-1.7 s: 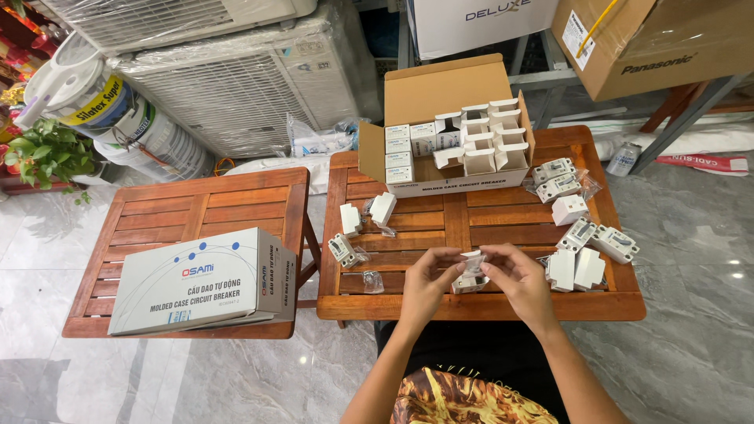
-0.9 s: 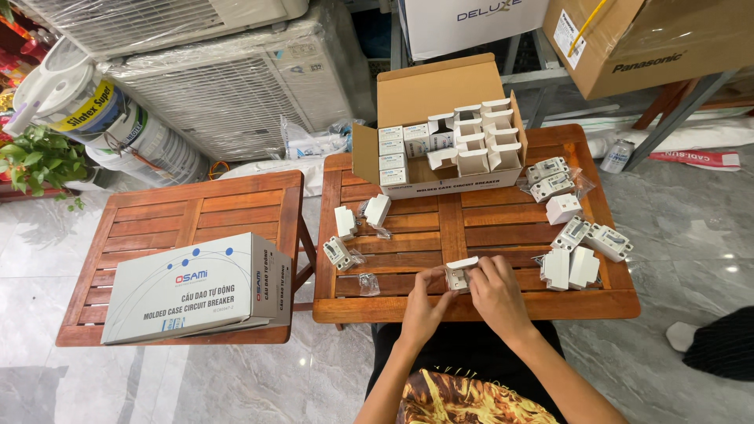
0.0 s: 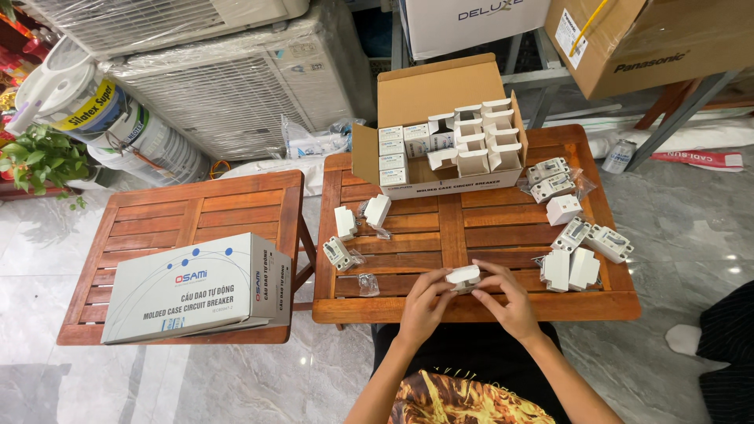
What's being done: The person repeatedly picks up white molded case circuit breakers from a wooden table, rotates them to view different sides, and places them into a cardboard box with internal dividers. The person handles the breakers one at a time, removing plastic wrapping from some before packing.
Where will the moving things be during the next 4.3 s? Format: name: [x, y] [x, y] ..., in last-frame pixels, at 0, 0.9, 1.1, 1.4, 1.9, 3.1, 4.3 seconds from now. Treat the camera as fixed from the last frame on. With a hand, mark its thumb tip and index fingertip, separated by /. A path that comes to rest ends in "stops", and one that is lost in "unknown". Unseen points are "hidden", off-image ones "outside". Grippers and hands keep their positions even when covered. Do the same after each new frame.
small white breaker box: [463, 279] [465, 282] [464, 280] [464, 281] [430, 159] [424, 151] [418, 161]
left hand: [454, 290]/[455, 286] [457, 291]/[458, 290] [456, 295]/[459, 292] [457, 294]/[453, 294] [424, 206]/[395, 168] [431, 196]/[414, 147] [346, 258]/[332, 241]
right hand: [473, 290]/[472, 283] [474, 289]/[468, 283] [470, 297]/[467, 286] [470, 294]/[467, 289] [442, 172]/[443, 139] [424, 171]/[430, 139] [442, 175]/[439, 152]

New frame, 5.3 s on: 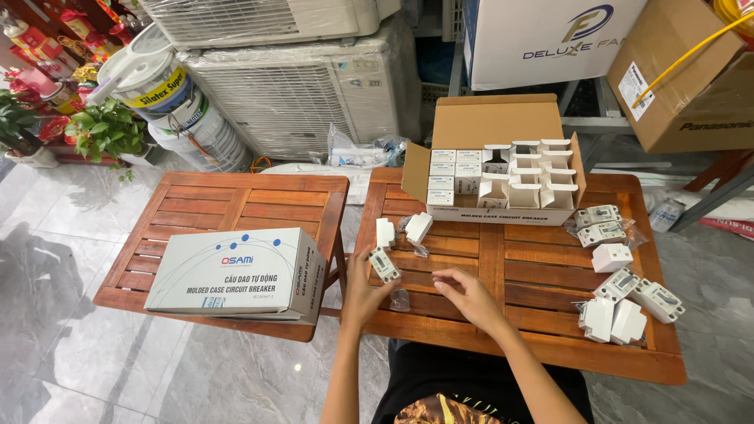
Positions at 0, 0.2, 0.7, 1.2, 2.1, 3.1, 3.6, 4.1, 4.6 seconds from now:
white circuit breaker: [383, 265] [419, 262] [519, 285] [524, 296] [519, 301] [513, 290] [512, 288] [510, 288] [529, 283]
left hand: [400, 283]/[372, 247] [438, 280]/[404, 242] [495, 299]/[500, 274] [517, 321]/[517, 287] [515, 327]/[511, 290] [504, 312]/[501, 283] [503, 312]/[501, 284] [503, 314]/[498, 280] [525, 306]/[522, 276]
right hand: [436, 285]/[431, 274] [441, 278]/[435, 260] [541, 269]/[513, 263] [545, 292]/[530, 269] [522, 300]/[527, 278] [513, 314]/[512, 286] [514, 314]/[512, 307] [514, 313]/[521, 276] [529, 297]/[547, 273]

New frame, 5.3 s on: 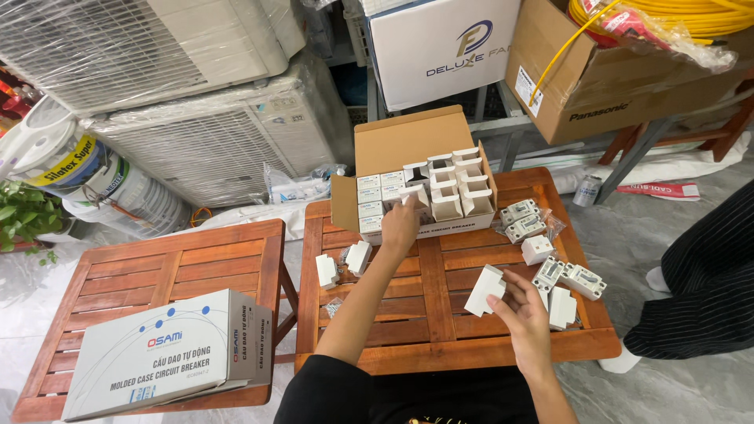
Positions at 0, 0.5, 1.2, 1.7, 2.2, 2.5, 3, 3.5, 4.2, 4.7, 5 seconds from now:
white circuit breaker: [485, 291] [482, 293] [490, 307] [485, 309] [475, 317] [470, 318] [472, 333] [462, 330] [447, 326] [440, 302] [421, 285]
small white breaker box: [415, 203] [410, 197] [416, 291] [413, 295] stops
left hand: [412, 211]/[415, 193] [394, 197]/[395, 193] [399, 299]/[402, 289] [466, 351]/[434, 294] [478, 349]/[455, 301] [470, 348]/[451, 303] [459, 345]/[462, 342] [473, 360]/[444, 307] [461, 352]/[433, 302] [414, 318]/[403, 293] [414, 307]/[413, 285]
right hand: [492, 298]/[504, 271] [489, 301]/[500, 269] [500, 297]/[478, 276] [500, 292]/[471, 290] [487, 302]/[453, 300] [486, 303]/[468, 291] [485, 333]/[459, 312] [471, 316]/[453, 308] [467, 316]/[448, 301] [448, 305]/[447, 282] [426, 286]/[429, 265]

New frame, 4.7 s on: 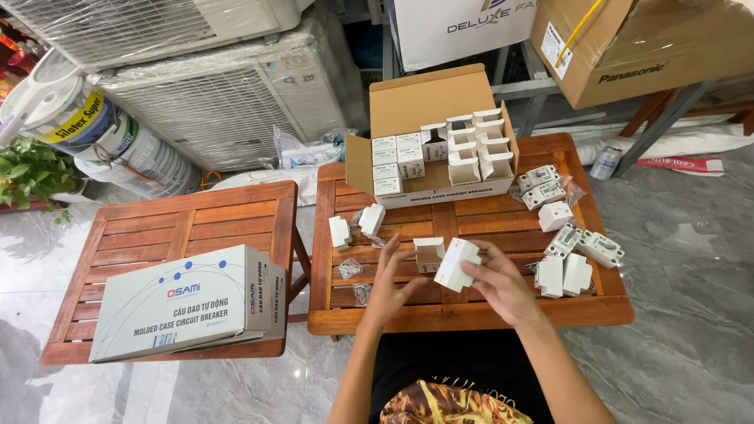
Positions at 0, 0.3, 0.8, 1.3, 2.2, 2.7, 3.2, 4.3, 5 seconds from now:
white circuit breaker: [456, 264] [437, 246] [433, 249] [428, 255] [428, 253] hidden hidden hidden hidden
small clear bag of screws: [378, 241] [378, 241] [378, 241] [378, 241] [378, 241] [423, 272] [443, 271] [429, 259] hidden
left hand: [428, 279]/[418, 254] [427, 270]/[427, 248] [428, 272]/[417, 244] [429, 272]/[419, 246] [370, 236]/[371, 237] [424, 260]/[417, 232] [435, 269]/[436, 257] [429, 268]/[422, 246] [428, 266]/[425, 253]
right hand: [465, 266]/[463, 244] [442, 248]/[445, 227] [432, 266]/[436, 239] [432, 266]/[434, 260] [432, 267]/[428, 255] [425, 269]/[421, 255] [455, 265]/[440, 265] [441, 245]/[435, 240] [450, 256]/[452, 242]

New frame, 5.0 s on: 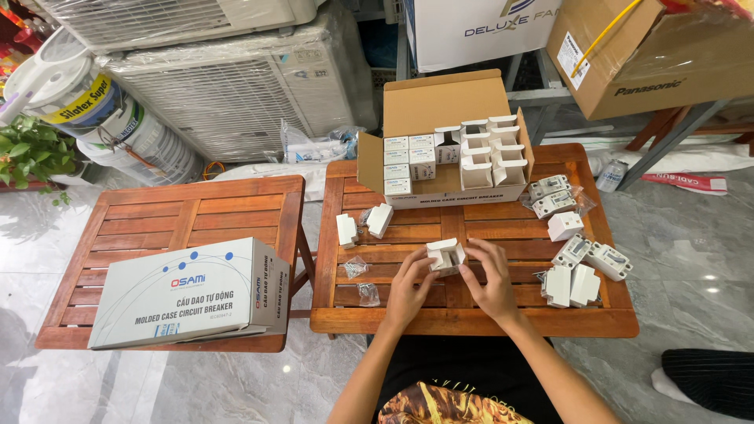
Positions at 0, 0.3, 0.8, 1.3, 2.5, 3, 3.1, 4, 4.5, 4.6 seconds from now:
small white breaker box: [444, 257] [446, 262] [447, 263] [446, 261] [431, 167] [428, 176] stops
white circuit breaker: [379, 219] [379, 219] [379, 219] [379, 219] [379, 219] [379, 219] [379, 219] [396, 225] [466, 275] [470, 280]
left hand: [438, 272]/[435, 259] [439, 271]/[439, 265] [439, 267]/[443, 262] [440, 273]/[442, 269] [426, 180]/[428, 166] [351, 206]/[344, 197] [347, 238]/[339, 239] [379, 295]/[379, 283] [474, 306]/[454, 244] [477, 310]/[459, 253]
right hand: [460, 263]/[462, 249] [453, 266]/[451, 266] [453, 262]/[450, 258] [451, 275]/[448, 266] [442, 178]/[439, 164] [416, 193]/[416, 180] [401, 221]/[401, 207] [396, 234]/[405, 214] [472, 304]/[474, 242] [473, 307]/[475, 245]

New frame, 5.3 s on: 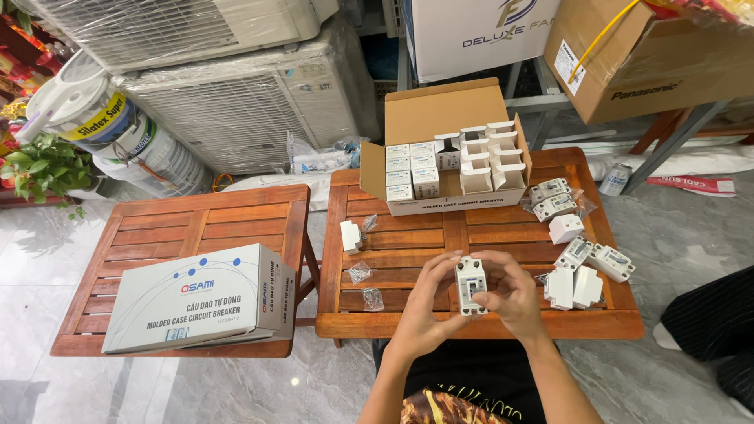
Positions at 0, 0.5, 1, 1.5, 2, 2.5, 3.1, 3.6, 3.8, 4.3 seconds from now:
left hand: [472, 312]/[462, 260] [459, 303]/[450, 252] [463, 308]/[446, 249] [461, 315]/[447, 256] [463, 315]/[451, 258] [463, 315]/[445, 253] [457, 308]/[446, 258] [458, 307]/[449, 259] [467, 317]/[451, 258] [468, 316]/[440, 252]
right hand: [472, 295]/[473, 259] [468, 284]/[461, 250] [477, 275]/[468, 245] [462, 313]/[458, 280] [466, 315]/[467, 300] [474, 307]/[474, 264] [474, 310]/[471, 268] [470, 315]/[473, 270] [475, 311]/[475, 265] [484, 289]/[474, 263]

